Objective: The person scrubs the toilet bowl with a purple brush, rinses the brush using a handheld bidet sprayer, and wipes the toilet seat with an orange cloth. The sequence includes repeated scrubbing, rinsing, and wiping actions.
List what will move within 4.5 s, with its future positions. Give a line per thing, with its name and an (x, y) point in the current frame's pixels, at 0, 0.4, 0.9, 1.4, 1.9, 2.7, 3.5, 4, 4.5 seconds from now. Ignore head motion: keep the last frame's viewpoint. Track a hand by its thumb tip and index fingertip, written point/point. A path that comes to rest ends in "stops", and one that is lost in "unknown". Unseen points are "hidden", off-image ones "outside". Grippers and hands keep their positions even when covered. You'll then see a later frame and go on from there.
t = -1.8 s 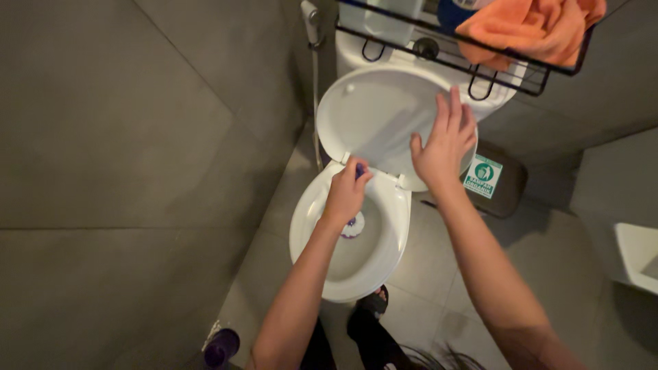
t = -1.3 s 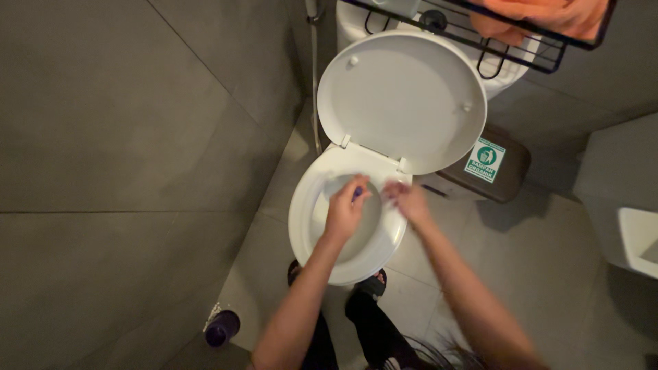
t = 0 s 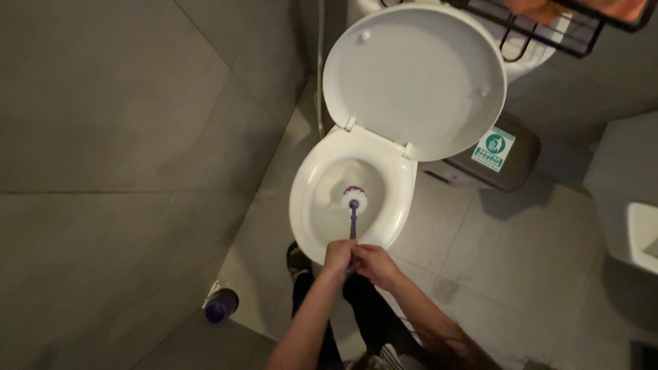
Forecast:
purple toilet brush: (354, 219) (346, 200) (334, 171) (331, 167) (327, 157) (336, 203) (352, 238) (350, 244) (352, 243)
white handheld bidet sprayer: outside outside outside outside outside (311, 156) (331, 207) stops
left hand: (354, 240)/(356, 249) (318, 172)/(317, 176) outside outside outside (318, 167)/(324, 158) (330, 212)/(331, 209) stops
right hand: (355, 247)/(349, 252) (347, 228)/(341, 232) (337, 183)/(337, 187) (338, 172)/(331, 176) (327, 157)/(324, 167) (333, 201)/(329, 203) (349, 272)/(349, 269) (344, 276)/(346, 274) (348, 276)/(349, 276)

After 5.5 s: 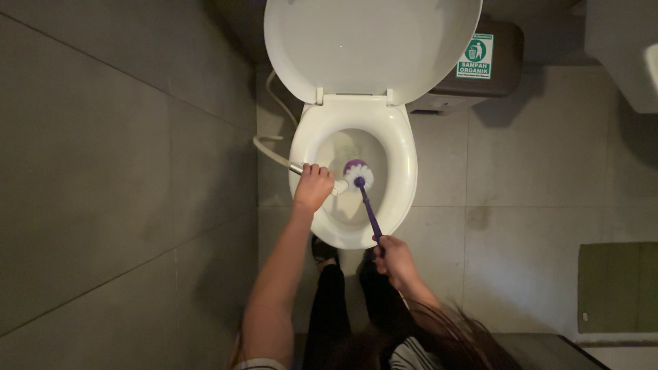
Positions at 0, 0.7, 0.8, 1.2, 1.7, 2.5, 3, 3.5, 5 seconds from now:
purple toilet brush: (367, 201) (372, 205) (374, 205) (370, 207) (364, 213) (370, 214) (373, 217) (371, 218) (370, 192)
right hand: (383, 238)/(374, 240) (392, 239)/(374, 236) (395, 239)/(381, 233) (386, 247)/(373, 240) (385, 257)/(373, 256) (391, 264)/(393, 259) (393, 271)/(398, 261) (398, 274)/(397, 258) (380, 214)/(385, 215)

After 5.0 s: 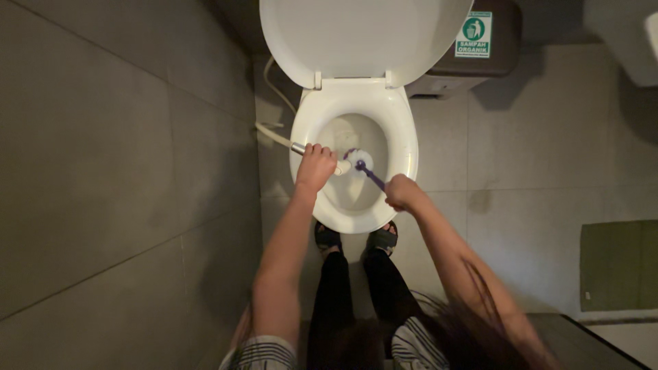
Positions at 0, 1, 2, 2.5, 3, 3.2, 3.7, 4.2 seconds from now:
purple toilet brush: (374, 178) (373, 162) (370, 171) (374, 161) (375, 165) (368, 169) (363, 175) (364, 173)
white handheld bidet sprayer: (324, 159) (322, 157) (315, 151) (315, 153) (313, 152) (315, 153) (313, 143) (315, 143)
left hand: (327, 160)/(328, 158) (326, 157)/(327, 155) (320, 149)/(320, 147) (319, 152)/(319, 150) (318, 149)/(318, 147) (318, 152)/(319, 149) (317, 140)/(317, 139) (318, 141)/(319, 140)
right hand: (385, 199)/(391, 200) (380, 169)/(383, 174) (383, 174)/(387, 182) (385, 164)/(384, 172) (388, 169)/(386, 175) (382, 176)/(373, 181) (380, 185)/(371, 187) (376, 186)/(376, 196)

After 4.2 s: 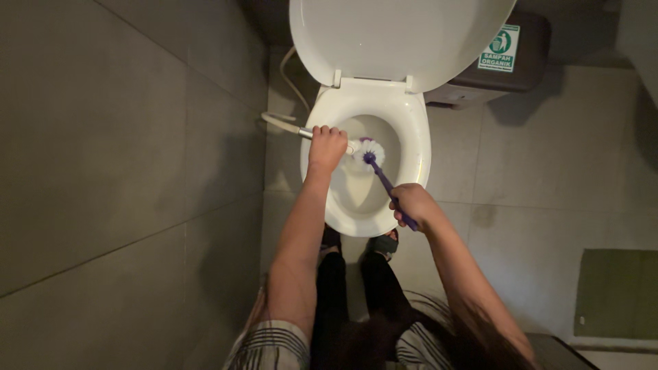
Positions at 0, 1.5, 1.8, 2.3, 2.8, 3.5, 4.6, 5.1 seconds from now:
right hand: (394, 192)/(393, 202) (382, 209)/(387, 210) (380, 210)/(386, 209) (387, 219)/(387, 207) (384, 220)/(384, 210) (379, 208)/(378, 196) (387, 208)/(380, 204) (382, 201)/(376, 200)

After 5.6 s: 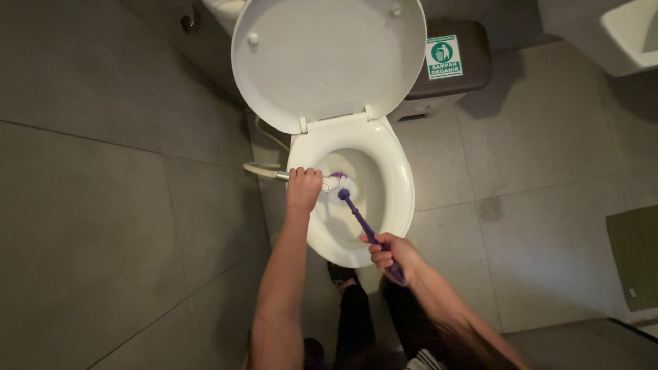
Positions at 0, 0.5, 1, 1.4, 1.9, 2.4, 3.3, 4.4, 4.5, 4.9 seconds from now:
purple toilet brush: (361, 220) (362, 216) (362, 217) (360, 210) (360, 209) (360, 211) (368, 217) (366, 207) stops
white handheld bidet sprayer: (311, 181) (308, 183) (310, 176) (314, 174) (316, 174) (311, 174) (310, 175) (314, 192) (315, 195) (318, 198)
left hand: (313, 179)/(314, 180) (311, 181)/(312, 181) (312, 176)/(314, 176) (316, 174)/(317, 173) (319, 173)/(320, 173) (313, 174)/(314, 175) (312, 174)/(313, 173) (317, 192)/(319, 191) (318, 194)/(320, 193) (322, 197)/(323, 195)
right hand: (377, 238)/(364, 239) (378, 237)/(365, 237) (380, 238)/(367, 238) (378, 231)/(367, 233) (376, 230)/(365, 232) (371, 240)/(368, 238) (396, 260)/(391, 245) (381, 226)/(367, 225) (381, 226)/(365, 225) (385, 231)/(366, 224)

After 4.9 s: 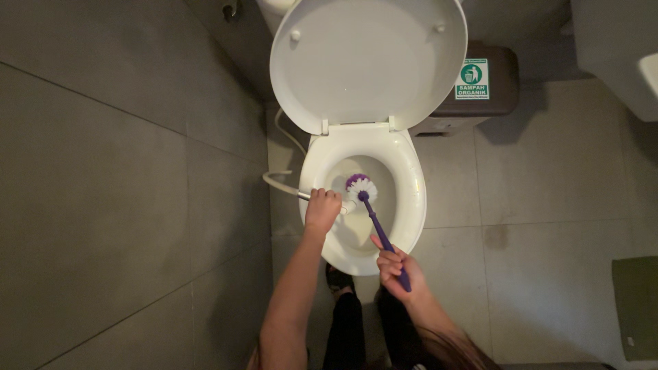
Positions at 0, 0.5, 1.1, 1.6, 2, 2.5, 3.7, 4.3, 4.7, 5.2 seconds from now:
purple toilet brush: (375, 222) (371, 233) (375, 230) (366, 225) (371, 221) (370, 224) (367, 222) (352, 170) (316, 137) (292, 95)
white handheld bidet sprayer: (328, 202) (327, 196) (330, 193) (332, 198) (331, 200) (330, 202) (331, 180) (218, 38) outside outside
left hand: (332, 203)/(333, 200) (329, 195)/(331, 194) (332, 194)/(333, 193) (334, 197)/(335, 196) (335, 199)/(334, 197) (333, 199)/(333, 198) (328, 179)/(330, 170) (233, 47)/(192, 24) outside outside
right hand: (392, 246)/(373, 237) (390, 262)/(377, 265) (388, 262)/(389, 260) (377, 255)/(381, 257) (379, 243)/(383, 250) (377, 242)/(382, 250) (385, 241)/(372, 246) (350, 169)/(355, 178) (313, 129)/(316, 144) (293, 90)/(288, 100)

